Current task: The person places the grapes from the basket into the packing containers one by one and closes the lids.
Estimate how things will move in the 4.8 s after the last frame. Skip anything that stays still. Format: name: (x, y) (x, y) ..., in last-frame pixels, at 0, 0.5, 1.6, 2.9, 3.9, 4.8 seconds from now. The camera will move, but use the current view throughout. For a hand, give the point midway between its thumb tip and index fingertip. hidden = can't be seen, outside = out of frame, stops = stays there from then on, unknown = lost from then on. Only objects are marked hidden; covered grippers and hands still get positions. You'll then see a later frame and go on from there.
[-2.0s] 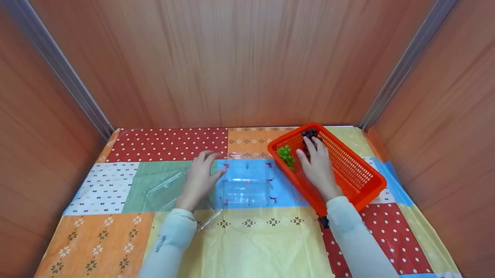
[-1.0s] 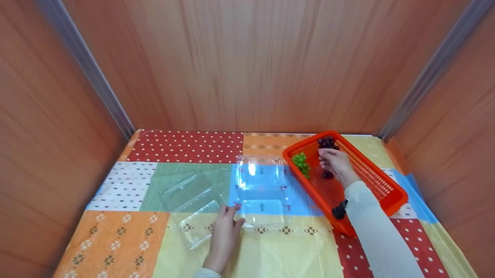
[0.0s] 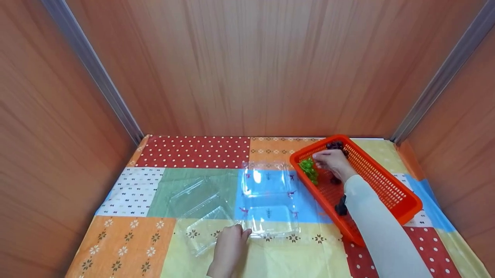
green grape bunch: (309, 170) (309, 170) (309, 169) (283, 196) (264, 209) (250, 220)
right hand: (311, 155) (314, 157) (310, 157) (284, 181) (253, 198) (251, 225)

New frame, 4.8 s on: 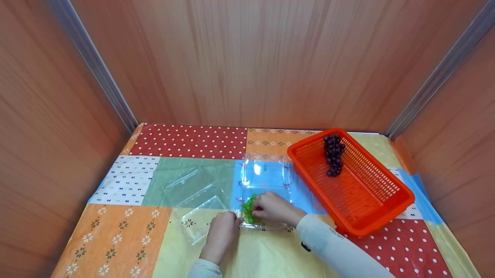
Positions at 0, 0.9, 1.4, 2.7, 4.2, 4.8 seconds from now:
green grape bunch: (249, 210) (258, 200) stops
left hand: (238, 223) (234, 197) (235, 178) (232, 178) (237, 192) (238, 189)
right hand: (249, 214) (283, 185) (285, 191) (288, 175) (288, 188) (285, 194)

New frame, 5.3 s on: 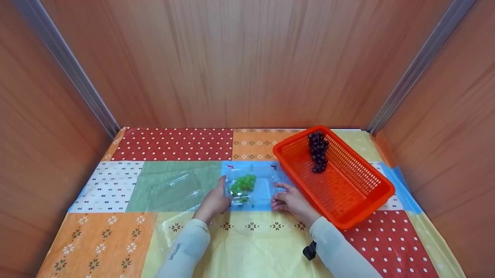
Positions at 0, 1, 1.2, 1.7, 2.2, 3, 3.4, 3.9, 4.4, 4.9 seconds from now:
left hand: (224, 187) (222, 187) (224, 190) (184, 207) (153, 228) (153, 225) (157, 225) stops
right hand: (271, 190) (271, 192) (272, 192) (278, 189) (293, 163) (325, 146) (327, 144) (322, 142) (320, 134) (317, 131)

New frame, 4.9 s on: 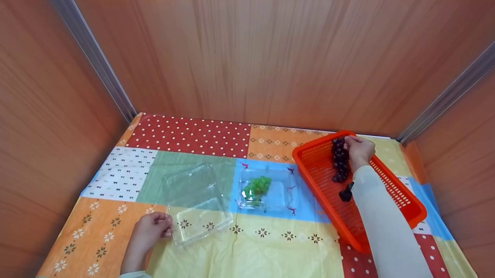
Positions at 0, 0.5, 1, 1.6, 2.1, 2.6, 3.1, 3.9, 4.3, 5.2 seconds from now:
dark purple grape bunch: (340, 158) (340, 159) (341, 159) (336, 149) (316, 147) (272, 160) (229, 172) (205, 200) (190, 216) (197, 211)
right hand: (343, 137) (337, 135) (344, 138) (346, 131) (328, 126) (279, 135) (231, 148) (194, 183) (181, 210) (204, 201)

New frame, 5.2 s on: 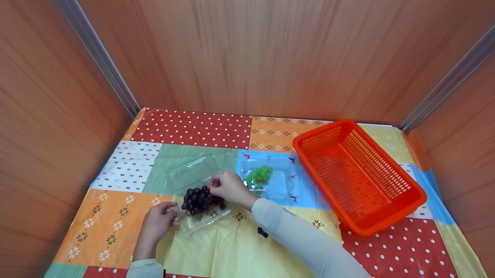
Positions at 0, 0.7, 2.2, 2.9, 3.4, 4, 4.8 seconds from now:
dark purple grape bunch: (200, 200) (191, 206) (204, 206) stops
clear plastic clamshell container: (200, 192) (200, 192) (200, 191) (197, 186) (200, 197) (203, 204) (204, 206)
left hand: (173, 208) (173, 208) (166, 193) (164, 189) (166, 192) (170, 205) (173, 212)
right hand: (206, 190) (200, 209) (218, 172) (221, 158) (217, 167) (222, 185) (223, 197)

